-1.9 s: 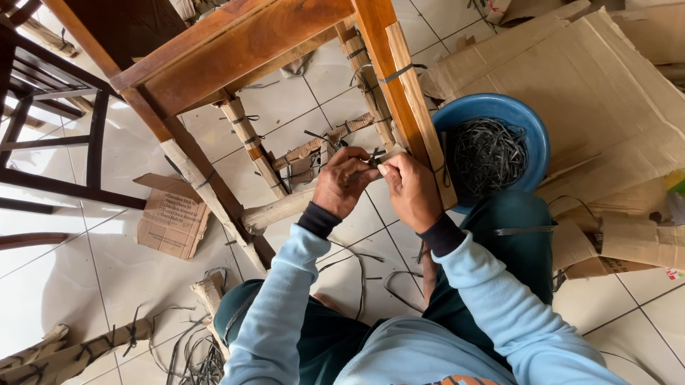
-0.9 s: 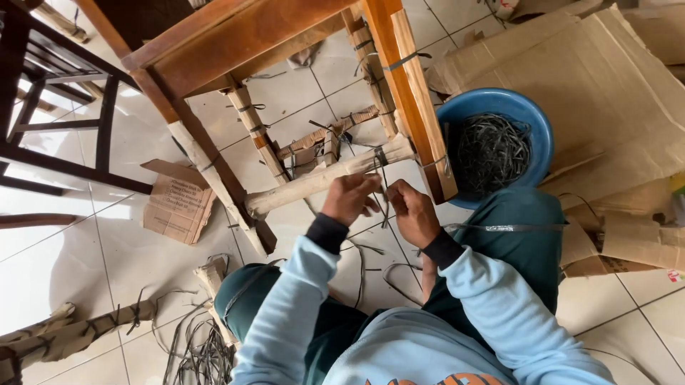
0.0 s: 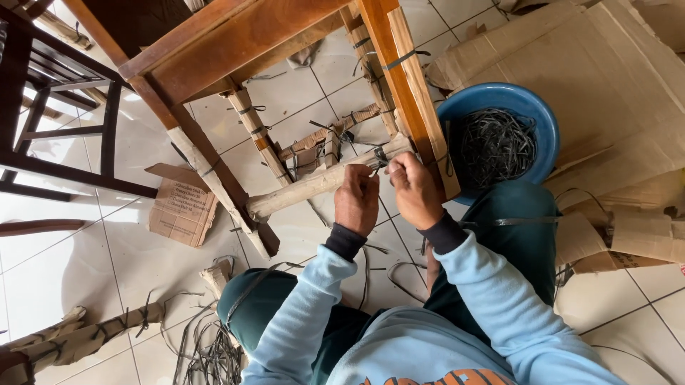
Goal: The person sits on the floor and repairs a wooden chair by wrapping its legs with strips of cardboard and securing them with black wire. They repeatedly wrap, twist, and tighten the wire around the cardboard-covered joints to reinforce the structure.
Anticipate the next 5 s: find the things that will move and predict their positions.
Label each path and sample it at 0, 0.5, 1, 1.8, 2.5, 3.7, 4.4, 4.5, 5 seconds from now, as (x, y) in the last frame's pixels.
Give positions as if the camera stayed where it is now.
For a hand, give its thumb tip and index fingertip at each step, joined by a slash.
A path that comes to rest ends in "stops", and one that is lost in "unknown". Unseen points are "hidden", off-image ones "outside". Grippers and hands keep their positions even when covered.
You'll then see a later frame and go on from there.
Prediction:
wooden chair with cardboard-wrapped legs: (287, 82) (287, 82) (287, 82) (287, 82) (287, 82) (287, 82) (284, 88) (285, 87) (305, 90)
black tying strip: (380, 161) (381, 157) (382, 161) (380, 161) (383, 161) (384, 159) (407, 148) stops
left hand: (373, 180)/(371, 175) (383, 180)/(388, 173) (384, 180)/(384, 181) (375, 178)/(373, 175) (383, 180)/(364, 170) (380, 190)/(380, 185) (320, 204)/(300, 180) (312, 204)/(295, 189) (307, 195)/(304, 174)
right hand: (394, 162)/(388, 171) (386, 157)/(379, 155) (396, 191)/(378, 170) (392, 176)/(382, 165) (391, 174)/(389, 168) (390, 149)/(388, 149) (418, 170)/(454, 138) (419, 170)/(450, 144) (439, 148)/(467, 129)

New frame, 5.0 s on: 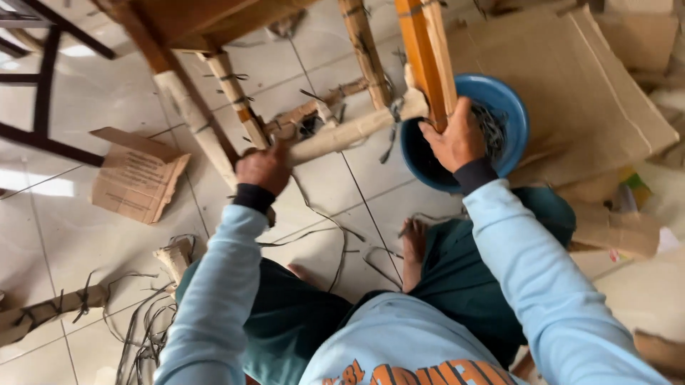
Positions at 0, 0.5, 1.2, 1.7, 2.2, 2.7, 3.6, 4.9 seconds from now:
wooden chair with cardboard-wrapped legs: (289, 51) (298, 78) (298, 53) (286, 64) (299, 75) (297, 63) (302, 107) (302, 107)
black tying strip: hidden hidden hidden hidden hidden (483, 139) (371, 171) (284, 192)
left hand: (283, 166)/(281, 144) (293, 169)/(278, 163) (296, 170)/(292, 155) (298, 174)/(282, 157) (295, 173)/(283, 158) (296, 178)/(288, 163) (363, 184)/(367, 177) (295, 174)/(289, 161)
right hand: (423, 125)/(452, 108) (466, 124)/(461, 132) (479, 118)/(472, 119) (561, 91)/(552, 88) (501, 125)/(499, 126) (485, 131)/(486, 139) (377, 192)/(376, 193) (282, 196)/(280, 193)

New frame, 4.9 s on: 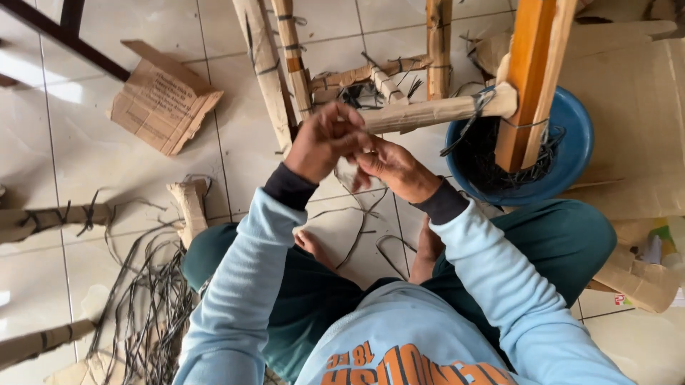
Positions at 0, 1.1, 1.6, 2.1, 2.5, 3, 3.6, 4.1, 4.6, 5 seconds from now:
black tying strip: (353, 155) (364, 129) (365, 148) (371, 138) (372, 134) (378, 148) (380, 139) (380, 151) (392, 138) (383, 149)
left hand: (369, 137)/(364, 122) (338, 95)/(326, 86) (352, 125)/(351, 119) (341, 130)/(350, 107) (340, 104)/(334, 85) (357, 134)/(356, 137) (354, 108)/(356, 118) (360, 129)/(354, 140) (374, 130)/(366, 94) (368, 124)/(361, 96)
right hand: (356, 159)/(350, 155) (381, 156)/(376, 167) (390, 154)/(386, 164) (403, 151)/(398, 160) (400, 155)/(396, 164) (406, 154)/(404, 164) (406, 153)/(403, 161) (409, 154)/(407, 160) (416, 153)/(413, 159) (407, 158)/(405, 165)

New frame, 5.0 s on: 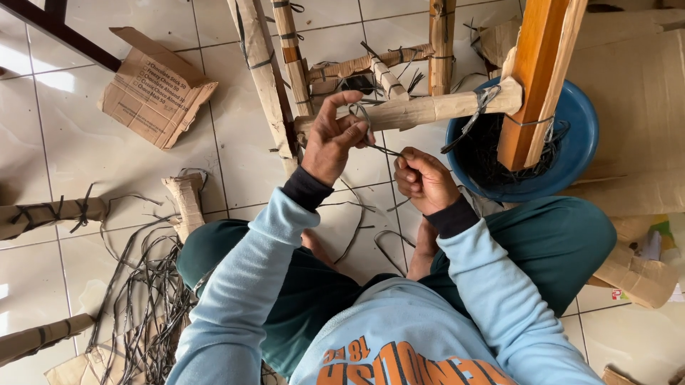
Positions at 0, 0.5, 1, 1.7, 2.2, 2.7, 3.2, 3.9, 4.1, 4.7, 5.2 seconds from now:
black tying strip: (380, 148) (365, 155) (366, 154) (352, 190) (349, 93) (358, 60) (348, 139) (352, 110) (345, 107) (349, 110) (347, 124)
left hand: (365, 122)/(358, 92) (324, 106)/(322, 91) (332, 96)/(321, 84) (350, 96)/(347, 95) (360, 89)/(338, 130) (359, 84)/(359, 85) (345, 88)/(356, 99) (357, 129)/(348, 136) (354, 120)/(345, 137) (357, 110)/(343, 131) (346, 111)/(348, 127)
right hand: (405, 156)/(402, 164) (394, 169)/(396, 176) (395, 170)/(396, 179) (383, 212)/(379, 215) (355, 131)/(352, 137) (347, 140)/(343, 142) (359, 153)/(352, 158) (390, 111)/(374, 111) (362, 134)/(355, 117) (360, 131)/(361, 128) (358, 135)/(363, 118)

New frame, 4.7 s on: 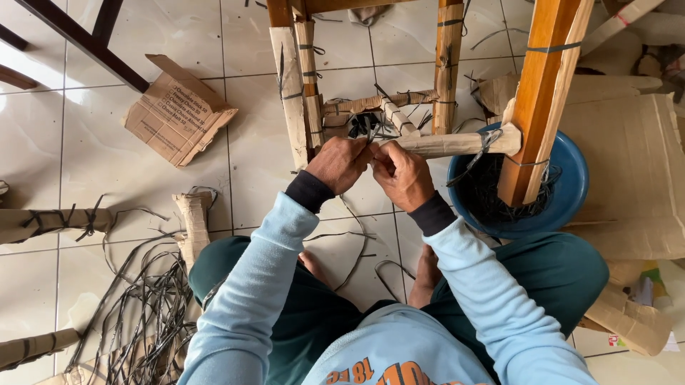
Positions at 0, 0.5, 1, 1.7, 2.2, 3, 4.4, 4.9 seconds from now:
black tying strip: (370, 141) (368, 154) (368, 156) (372, 158) (370, 163) (365, 155) (369, 156) (367, 146)
left hand: (378, 141)/(363, 159) (367, 142)/(367, 156) (365, 142)/(368, 154) (365, 144)/(368, 156) (372, 146)/(371, 156) (361, 155)/(375, 136) (361, 147)/(372, 134) (363, 145)/(368, 135)
right hand: (377, 161)/(379, 158) (377, 163)/(383, 149) (375, 164)/(376, 164) (377, 157)/(374, 160) (376, 168)/(376, 170) (375, 172)/(373, 164) (371, 170)/(371, 164) (367, 150)/(366, 146)

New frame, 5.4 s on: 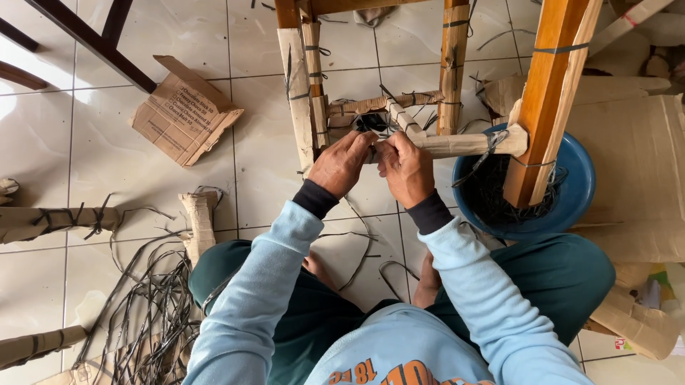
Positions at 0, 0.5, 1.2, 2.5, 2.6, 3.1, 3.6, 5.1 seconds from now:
left hand: (368, 147)/(375, 137) (354, 140)/(352, 140) (367, 148)/(371, 145) (348, 140)/(350, 140) (350, 140)/(351, 139) (353, 136)/(350, 137) (357, 144)/(354, 147) (375, 129)/(368, 135)
right hand: (379, 142)/(380, 152) (391, 149)/(387, 160) (394, 168)/(387, 176) (380, 167)/(375, 186) (380, 148)/(375, 169) (380, 116)/(374, 135) (369, 188)/(360, 190) (383, 183)/(375, 198)

